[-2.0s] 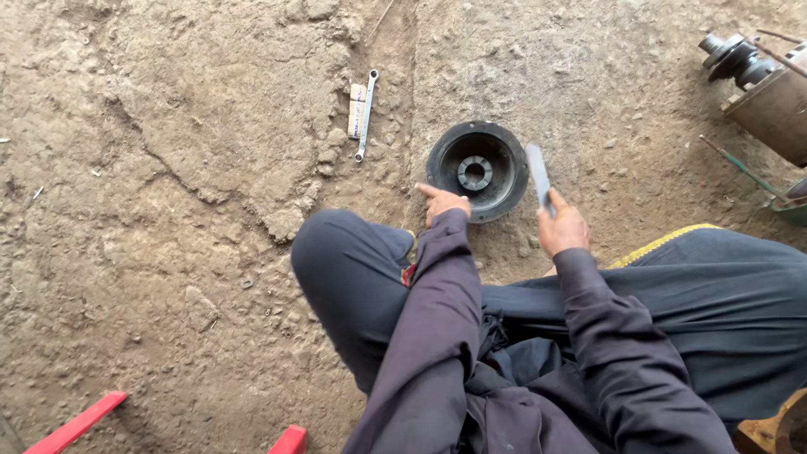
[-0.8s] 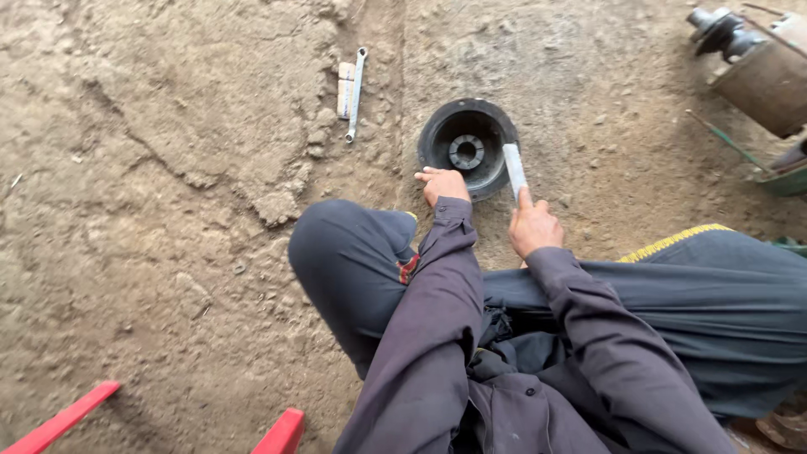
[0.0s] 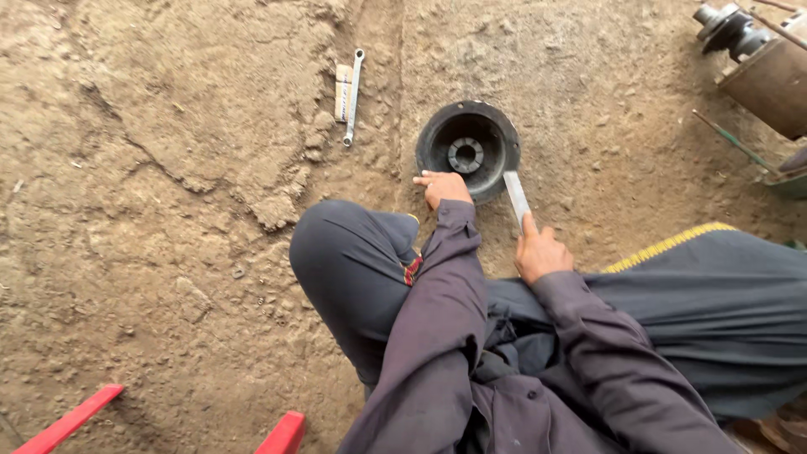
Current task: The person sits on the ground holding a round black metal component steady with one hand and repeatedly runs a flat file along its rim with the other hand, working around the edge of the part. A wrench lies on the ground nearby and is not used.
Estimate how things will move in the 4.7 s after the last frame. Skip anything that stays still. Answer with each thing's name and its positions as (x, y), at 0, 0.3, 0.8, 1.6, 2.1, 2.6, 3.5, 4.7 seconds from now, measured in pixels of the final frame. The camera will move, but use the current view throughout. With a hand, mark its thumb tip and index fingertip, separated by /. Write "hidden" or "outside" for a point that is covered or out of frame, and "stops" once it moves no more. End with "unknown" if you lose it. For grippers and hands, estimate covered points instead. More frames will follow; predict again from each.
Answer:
flat metal file: (518, 202) (519, 183) (520, 189) (530, 169) (522, 198) (523, 194) (522, 179) (519, 151)
left hand: (444, 184)/(431, 172) (439, 181)/(423, 166) (440, 180)/(423, 164) (444, 187)/(424, 172) (452, 191)/(434, 176) (455, 192)/(438, 181) (459, 194)/(445, 186) (468, 189)/(410, 188)
right hand: (517, 230)/(524, 204) (517, 216)/(525, 191) (518, 229)/(528, 204) (524, 214)/(536, 191) (518, 225)/(525, 200) (519, 232)/(529, 207) (517, 221)/(529, 194) (518, 198)/(526, 170)

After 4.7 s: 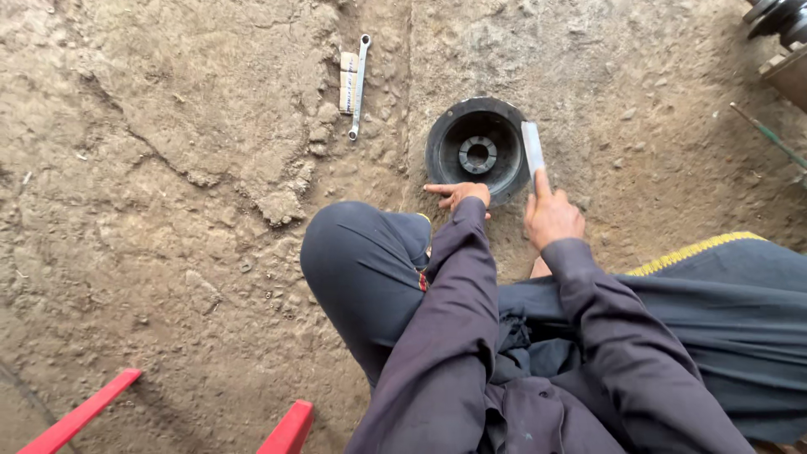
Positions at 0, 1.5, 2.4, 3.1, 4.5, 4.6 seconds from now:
flat metal file: (535, 155) (540, 172) (536, 179) (531, 166) (530, 171) (534, 194)
left hand: (478, 193)/(418, 190) (477, 192)/(416, 191) (473, 191)/(413, 184) (465, 190)/(408, 172) (444, 175)/(404, 147) (444, 169)/(407, 140)

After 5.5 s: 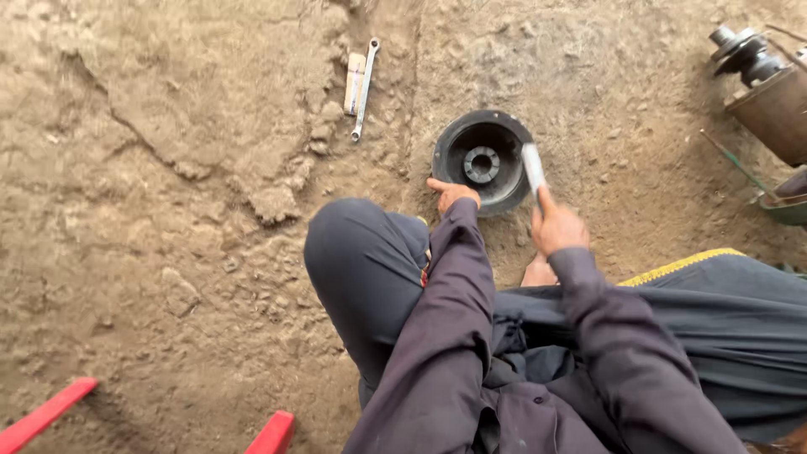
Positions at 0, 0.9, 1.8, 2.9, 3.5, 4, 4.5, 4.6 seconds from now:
flat metal file: (535, 174) (543, 171) (540, 166) (539, 166) (540, 178) (533, 190) (536, 168) (537, 197)

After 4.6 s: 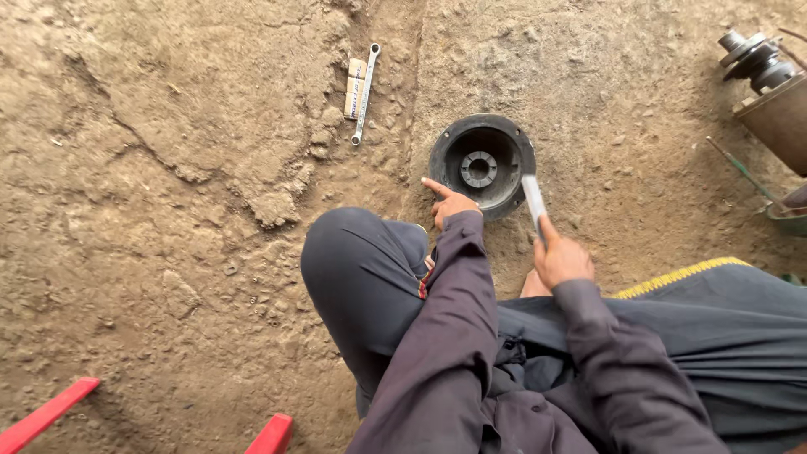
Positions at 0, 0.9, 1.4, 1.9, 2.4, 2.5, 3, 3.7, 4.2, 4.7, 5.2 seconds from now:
flat metal file: (536, 206) (540, 178) (543, 204) (544, 189) (538, 200) (539, 182) (538, 199) (536, 195) (540, 170) (544, 200) (540, 175)
left hand: (472, 199)/(413, 175) (465, 207)/(413, 176) (457, 187)/(420, 146) (491, 218)/(424, 177) (491, 215)/(423, 175) (491, 214)/(423, 175) (490, 212)/(423, 174) (489, 213)/(421, 176) (489, 213)/(421, 175) (490, 215)/(424, 174) (455, 193)/(419, 171)

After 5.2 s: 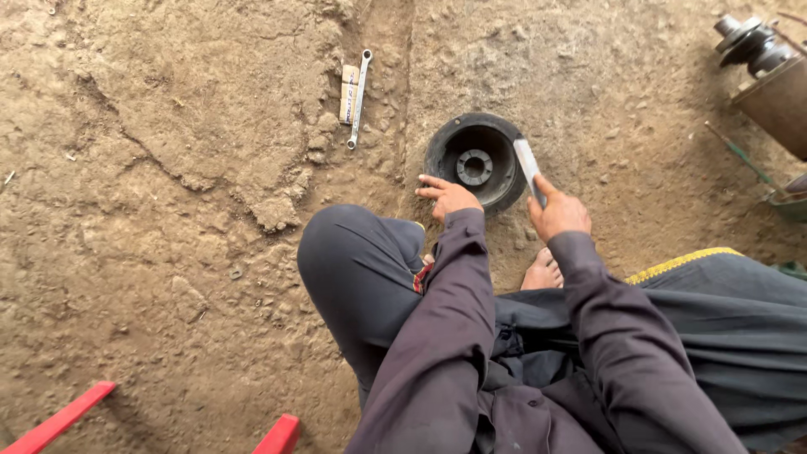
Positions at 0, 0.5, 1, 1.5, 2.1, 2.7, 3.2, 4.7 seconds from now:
flat metal file: (530, 170) (531, 210) (528, 174) (527, 192) (527, 161) (531, 172) (534, 196) (583, 208)
left hand: (448, 191)/(411, 171) (457, 191)/(406, 175) (445, 188)/(415, 153) (478, 206)/(418, 156) (475, 205)/(416, 156) (474, 206)/(418, 158) (476, 204)/(418, 158) (463, 196)/(410, 199)
right hand: (530, 208)/(538, 185) (528, 226)/(537, 201) (527, 213)/(534, 193) (525, 216)/(533, 189) (525, 199)/(534, 177) (530, 211)/(540, 189) (532, 217)/(540, 194) (577, 241)/(591, 218)

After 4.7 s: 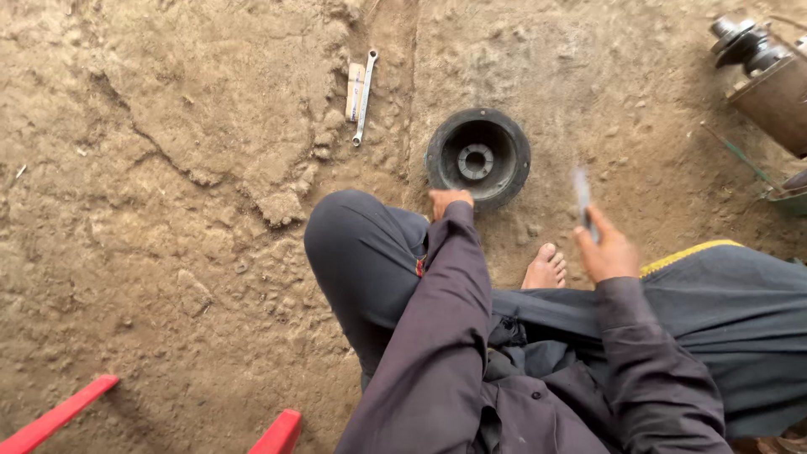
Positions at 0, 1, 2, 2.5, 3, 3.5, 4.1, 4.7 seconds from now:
flat metal file: (584, 201) (544, 209) (534, 184) (534, 165) (535, 175) (533, 164) (537, 187) (541, 185)
left hand: (465, 189)/(414, 192) (481, 203)/(433, 140) (484, 201)/(421, 152) stops
right hand: (578, 233)/(592, 211) (542, 237)/(552, 211) (532, 210)/(541, 185) (535, 201)/(541, 178) (534, 203)/(541, 180) (535, 197)/(541, 172) (535, 210)/(541, 183) (539, 211)/(545, 184)

